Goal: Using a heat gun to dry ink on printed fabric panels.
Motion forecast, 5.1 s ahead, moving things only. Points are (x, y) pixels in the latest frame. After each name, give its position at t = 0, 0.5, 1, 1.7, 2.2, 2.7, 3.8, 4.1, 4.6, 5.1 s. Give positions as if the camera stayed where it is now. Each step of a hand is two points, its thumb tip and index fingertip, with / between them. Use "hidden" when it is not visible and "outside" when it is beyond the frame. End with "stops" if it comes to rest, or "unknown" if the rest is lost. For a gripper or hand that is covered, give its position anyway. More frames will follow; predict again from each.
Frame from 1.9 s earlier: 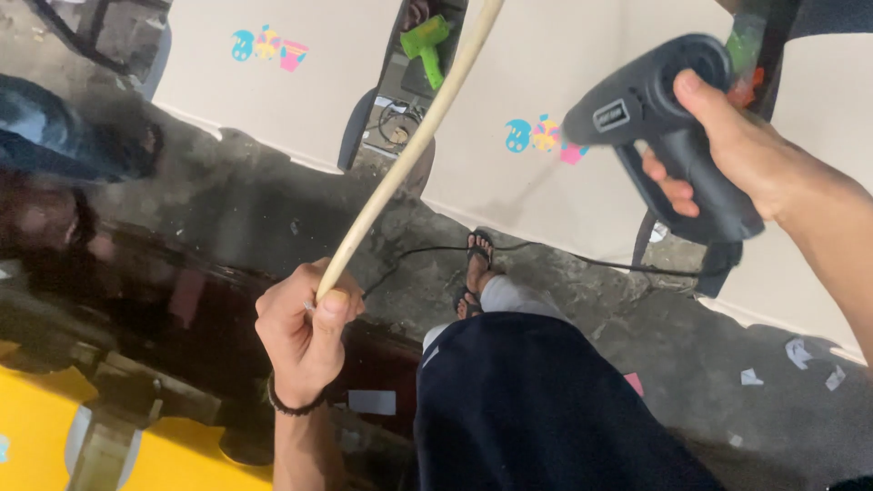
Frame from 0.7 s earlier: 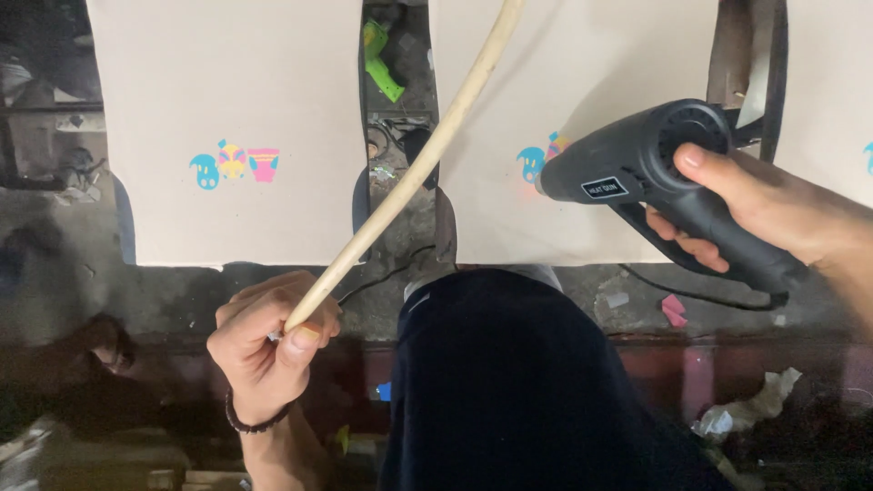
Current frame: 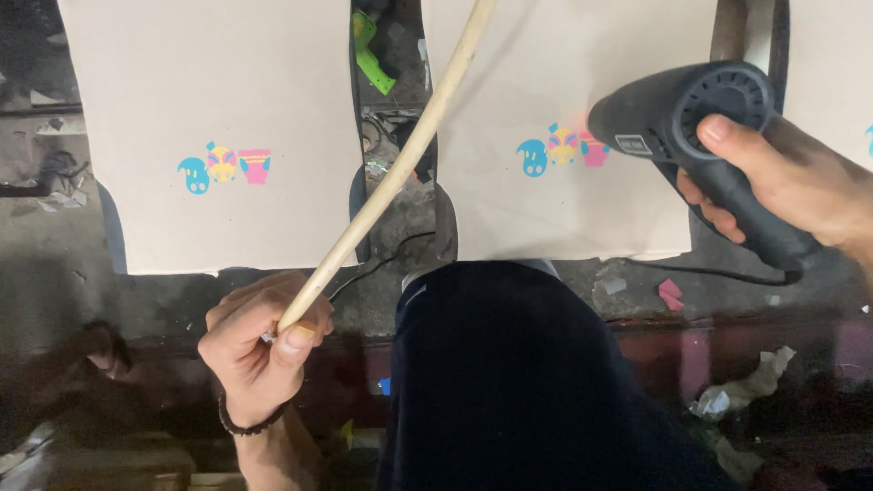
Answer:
black heat gun: (698, 140) (706, 138) (669, 144) (726, 145) (757, 145) (675, 136) (776, 199) (762, 225) (372, 192) (80, 177)
cream extension cord with white socket: (368, 215) (403, 196) (410, 180) (393, 151) (394, 155) (376, 162) (314, 231) (149, 364) outside outside
left hand: (306, 324)/(311, 337) (337, 297)/(330, 314) (349, 276)/(346, 290) (341, 252)/(346, 274) (344, 255)/(349, 280) (334, 268)/(343, 289) (328, 343)/(338, 347) (185, 452)/(234, 434) outside outside
right hand: (698, 121)/(683, 183) (717, 121)/(693, 185) (682, 127)/(662, 203) (754, 130)/(722, 207) (796, 122)/(730, 178) (677, 129)/(670, 182) (816, 199)/(773, 253) (782, 232)/(712, 271) (408, 261)/(407, 246) (78, 210)/(98, 200)

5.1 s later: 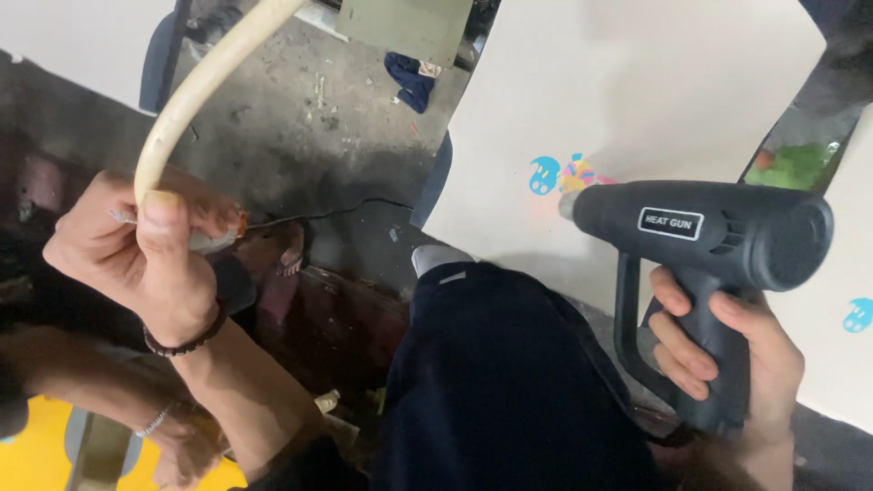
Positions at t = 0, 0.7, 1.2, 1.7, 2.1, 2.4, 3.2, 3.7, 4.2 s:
black heat gun: (703, 252) (691, 204) (698, 226) (695, 247) (684, 214) (687, 213) (680, 203) (689, 189) (702, 236)
cream extension cord with white socket: (154, 153) (189, 34) (194, 22) (216, 79) (222, 97) (223, 102) (222, 111) (224, 104) (242, 95)
left hand: (159, 199)/(195, 220) (189, 84)/(218, 105) (193, 69)/(230, 113) outside/(213, 64) (148, 9)/(212, 77) (161, 16)/(223, 87) (146, 26)/(211, 95) (151, 20)/(213, 93) (182, 6)/(237, 82)
right hand: (713, 295)/(674, 267) (679, 255)/(666, 194) (702, 275)/(662, 280) (699, 303)/(664, 292) (659, 256)/(652, 209) (667, 263)/(663, 205) (679, 250)/(654, 206) (678, 239)/(655, 199) (692, 283)/(675, 226)

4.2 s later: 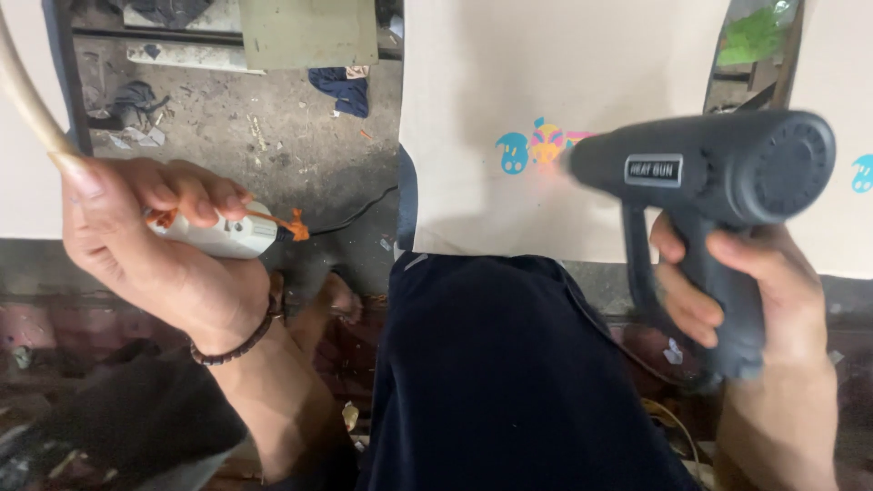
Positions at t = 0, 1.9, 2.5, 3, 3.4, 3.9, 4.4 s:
black heat gun: (703, 188) (665, 197) (88, 54) outside outside outside outside
cream extension cord with white socket: (184, 229) outside outside outside outside outside outside
left hand: (80, 176)/(173, 214) outside outside outside outside outside outside
right hand: (711, 244)/(670, 182) (708, 254)/(678, 261) (216, 235)/(244, 239) outside outside outside outside

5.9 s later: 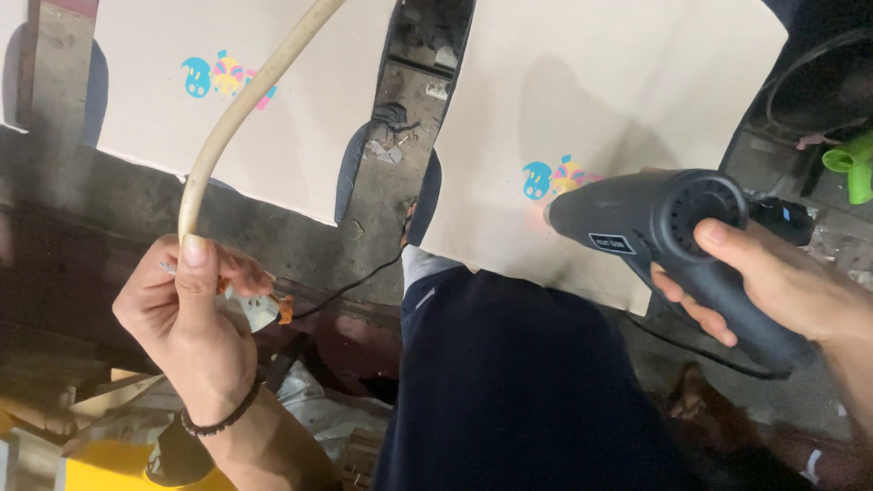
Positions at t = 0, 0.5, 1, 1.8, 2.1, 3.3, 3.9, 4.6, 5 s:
black heat gun: (666, 239) (676, 206) (726, 209) (757, 225) (729, 215) (659, 264) (443, 199) (110, 100) (110, 44)
cream extension cord with white socket: (205, 164) (224, 174) (224, 166) (236, 150) (238, 164) (200, 174) (31, 195) outside outside
left hand: (195, 240)/(245, 281) (211, 248)/(254, 285) (215, 233)/(261, 274) (226, 226)/(263, 270) (226, 235)/(265, 274) (190, 241)/(229, 280) (2, 281)/(74, 314) outside outside
right hand: (703, 218)/(671, 278) (694, 194)/(658, 210) (749, 208)/(712, 278) (773, 237)/(739, 298) (750, 224)/(714, 284) (670, 275)/(650, 292) unknown

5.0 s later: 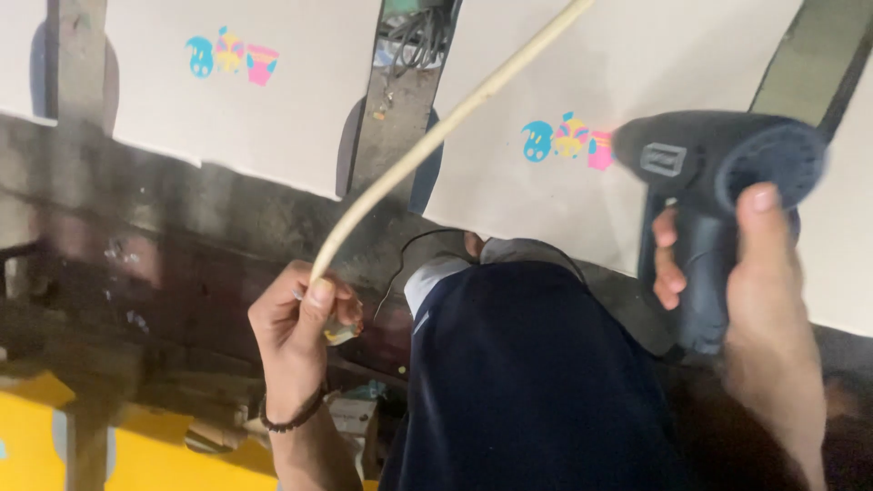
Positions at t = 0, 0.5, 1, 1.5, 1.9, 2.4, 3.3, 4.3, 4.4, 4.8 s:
black heat gun: (709, 177) (625, 176) (650, 175) (627, 187) (637, 174) (616, 149) (570, 198) (714, 249) (689, 238) (665, 189)
cream extension cord with white socket: (375, 194) (440, 157) (358, 82) outside outside outside outside (272, 20) (258, 20) (171, 44)
left hand: (329, 284)/(345, 300) (318, 208)/(331, 235) (236, 144)/(249, 176) (179, 81)/(201, 118) (179, 66)/(199, 104) (182, 63)/(204, 102) (191, 92)/(217, 123) (213, 130)/(240, 165) (210, 135)/(237, 167) (160, 167)/(203, 193)
right hand: (764, 188)/(676, 219) (664, 168)/(581, 244) (680, 166)/(611, 206) (654, 184)/(585, 225) (649, 163)/(633, 167) (659, 132)/(564, 200) (592, 198)/(523, 250) (712, 250)/(732, 237) (704, 244)/(654, 256) (694, 182)/(621, 196)

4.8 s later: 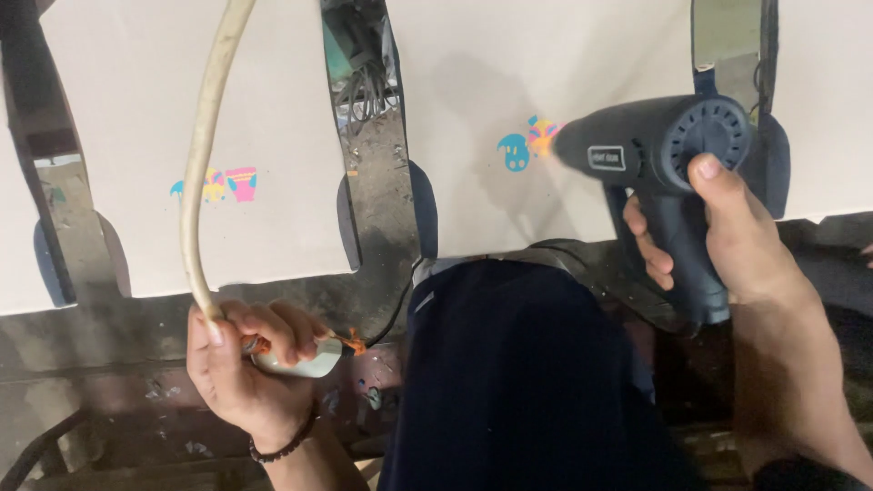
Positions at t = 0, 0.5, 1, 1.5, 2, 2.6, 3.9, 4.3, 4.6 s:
black heat gun: (664, 166) (673, 161) (622, 176) (673, 326) (101, 242) (70, 234) (103, 216) (104, 189) (144, 192)
cream extension cord with white socket: (190, 218) (198, 226) (155, 255) (12, 273) outside outside outside outside outside
left hand: (217, 327)/(258, 332) (226, 323)/(260, 326) (186, 344)/(225, 342) (12, 341)/(68, 344) outside outside outside outside outside
right hand: (692, 157)/(624, 182) (695, 152)/(634, 152) (642, 182)/(606, 197) (617, 254)/(609, 253) (47, 257)/(146, 248) (8, 237)/(121, 256) (43, 220)/(160, 261) (47, 191)/(171, 245) (109, 193)/(199, 238)

